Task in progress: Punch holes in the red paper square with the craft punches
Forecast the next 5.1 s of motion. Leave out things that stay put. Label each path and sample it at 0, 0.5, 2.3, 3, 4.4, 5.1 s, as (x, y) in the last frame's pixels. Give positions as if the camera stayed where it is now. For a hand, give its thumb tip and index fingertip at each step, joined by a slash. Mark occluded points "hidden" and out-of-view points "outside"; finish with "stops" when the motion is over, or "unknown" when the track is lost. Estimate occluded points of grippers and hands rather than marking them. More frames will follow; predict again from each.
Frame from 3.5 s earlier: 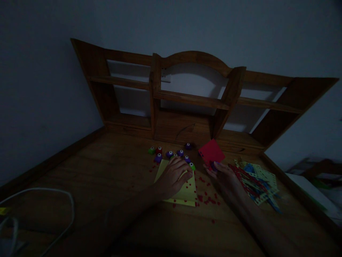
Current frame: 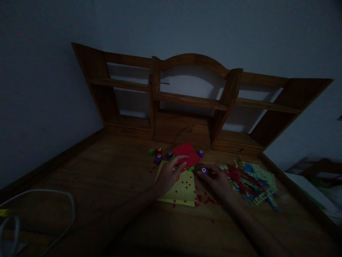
red paper square: (186, 156) (186, 154) (177, 147) (177, 145) (180, 151) (181, 151)
green craft punch: (191, 168) (191, 168) (191, 168) (189, 167) (190, 161) (190, 162)
left hand: (185, 163)/(188, 157) (182, 160)/(172, 143) (177, 158)/(176, 156) (178, 157)/(179, 154) (183, 160)/(183, 162) (183, 161)/(183, 164)
right hand: (201, 173)/(201, 167) (202, 174)/(202, 171) (215, 192)/(208, 181) (193, 171)/(188, 163) (190, 166)/(191, 159) (190, 166)/(190, 160)

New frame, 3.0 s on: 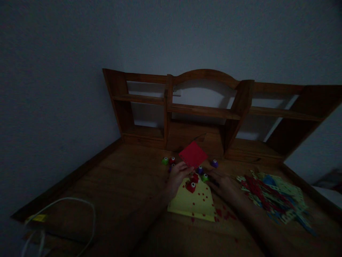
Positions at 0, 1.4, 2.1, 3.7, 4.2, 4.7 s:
red paper square: (193, 155) (196, 161) (197, 161) (202, 168) stops
left hand: (195, 168)/(194, 165) (199, 171)/(199, 173) (200, 172)/(200, 175) (202, 177)/(203, 182) (203, 176)/(206, 177) (197, 175)/(199, 177)

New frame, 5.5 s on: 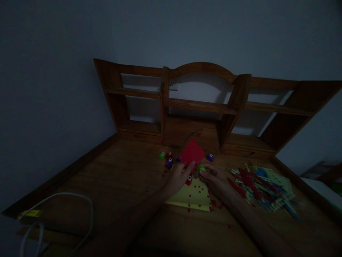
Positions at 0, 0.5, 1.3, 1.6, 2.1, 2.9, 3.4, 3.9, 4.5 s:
red paper square: (192, 154) (189, 150) (190, 150) (188, 150) (187, 151) (184, 150) (182, 149) (185, 150) (186, 151)
left hand: (193, 163)/(194, 169) (189, 158)/(192, 169) (193, 162)/(194, 167) (195, 163)/(194, 167) (193, 162)/(194, 164) (191, 159)/(193, 164) (188, 157)/(190, 163) (188, 158)/(186, 168) (189, 157)/(187, 165)
right hand: (201, 172)/(200, 167) (206, 166)/(204, 164) (199, 173)/(196, 170) (198, 174)/(196, 171) (198, 174)/(196, 172) (199, 174)/(196, 172) (191, 185)/(188, 176) (190, 188)/(188, 176) (197, 184)/(189, 175)

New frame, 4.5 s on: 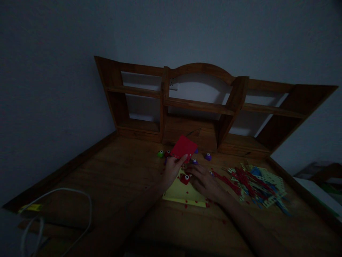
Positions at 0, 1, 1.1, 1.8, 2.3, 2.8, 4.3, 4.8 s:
red paper square: (184, 149) (185, 149) (186, 149) (190, 152) (191, 154) (194, 157) hidden (193, 157)
red craft punch: (188, 169) (201, 162) (200, 163) (199, 166) (199, 165) (200, 166) (201, 169) (198, 169)
left hand: (187, 155)/(185, 163) (189, 158)/(189, 160) (190, 158)/(190, 160) (193, 161)/(192, 159) (191, 161)/(190, 167) (193, 164)/(193, 169) unknown
right hand: (194, 181)/(186, 172) (205, 164)/(204, 158) (204, 164)/(202, 158) (200, 169)/(199, 160) (200, 169)/(198, 162) (201, 166)/(199, 165) (200, 167)/(202, 171) (198, 168)/(197, 167)

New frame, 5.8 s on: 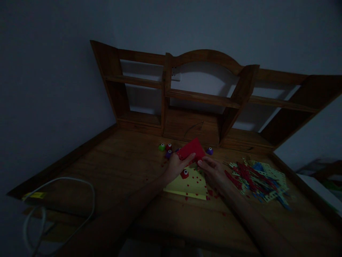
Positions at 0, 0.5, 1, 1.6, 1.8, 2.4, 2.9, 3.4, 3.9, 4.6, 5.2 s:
red paper square: (191, 151) (192, 150) (192, 153) (192, 153) (191, 154) (190, 151) (193, 152) (192, 151) (192, 149) (182, 143) (185, 144)
left hand: (194, 155)/(193, 156) (194, 155)/(193, 157) (194, 156)/(193, 156) (195, 157)/(195, 157) (197, 158)/(198, 155) (193, 153)/(193, 152) (196, 156)/(198, 153) (194, 154)/(196, 152) (194, 153)/(195, 153) (185, 147)/(186, 147) (187, 148)/(187, 146)
right hand: (200, 163)/(200, 160) (200, 163)/(200, 160) (201, 162)/(201, 162) (200, 163)/(200, 163) (200, 164)/(201, 163) (197, 166)/(196, 162) (199, 167)/(199, 164) (198, 166)/(200, 161) (199, 164)/(202, 157) (202, 161)/(200, 159) (207, 155)/(203, 159)

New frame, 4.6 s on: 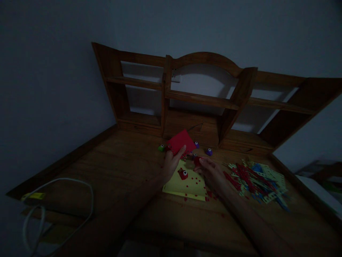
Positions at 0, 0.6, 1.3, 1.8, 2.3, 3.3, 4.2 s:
red paper square: (182, 143) (184, 145) (189, 149) (193, 155) (197, 187) (197, 187) (201, 180)
red craft punch: (198, 161) (204, 161) (202, 163) (201, 163) (200, 162) (203, 159) (212, 155)
left hand: (184, 147)/(186, 148) (187, 149)/(187, 147) (198, 162)/(194, 155) (197, 164)/(193, 154) (194, 163)/(198, 149) (192, 154)/(190, 146) (197, 167)/(196, 164)
right hand: (201, 161)/(199, 159) (206, 156)/(202, 159) (204, 158)/(199, 160) (204, 159)/(199, 163) (203, 159)/(199, 162) (205, 157)/(201, 159) (216, 152)/(210, 155)

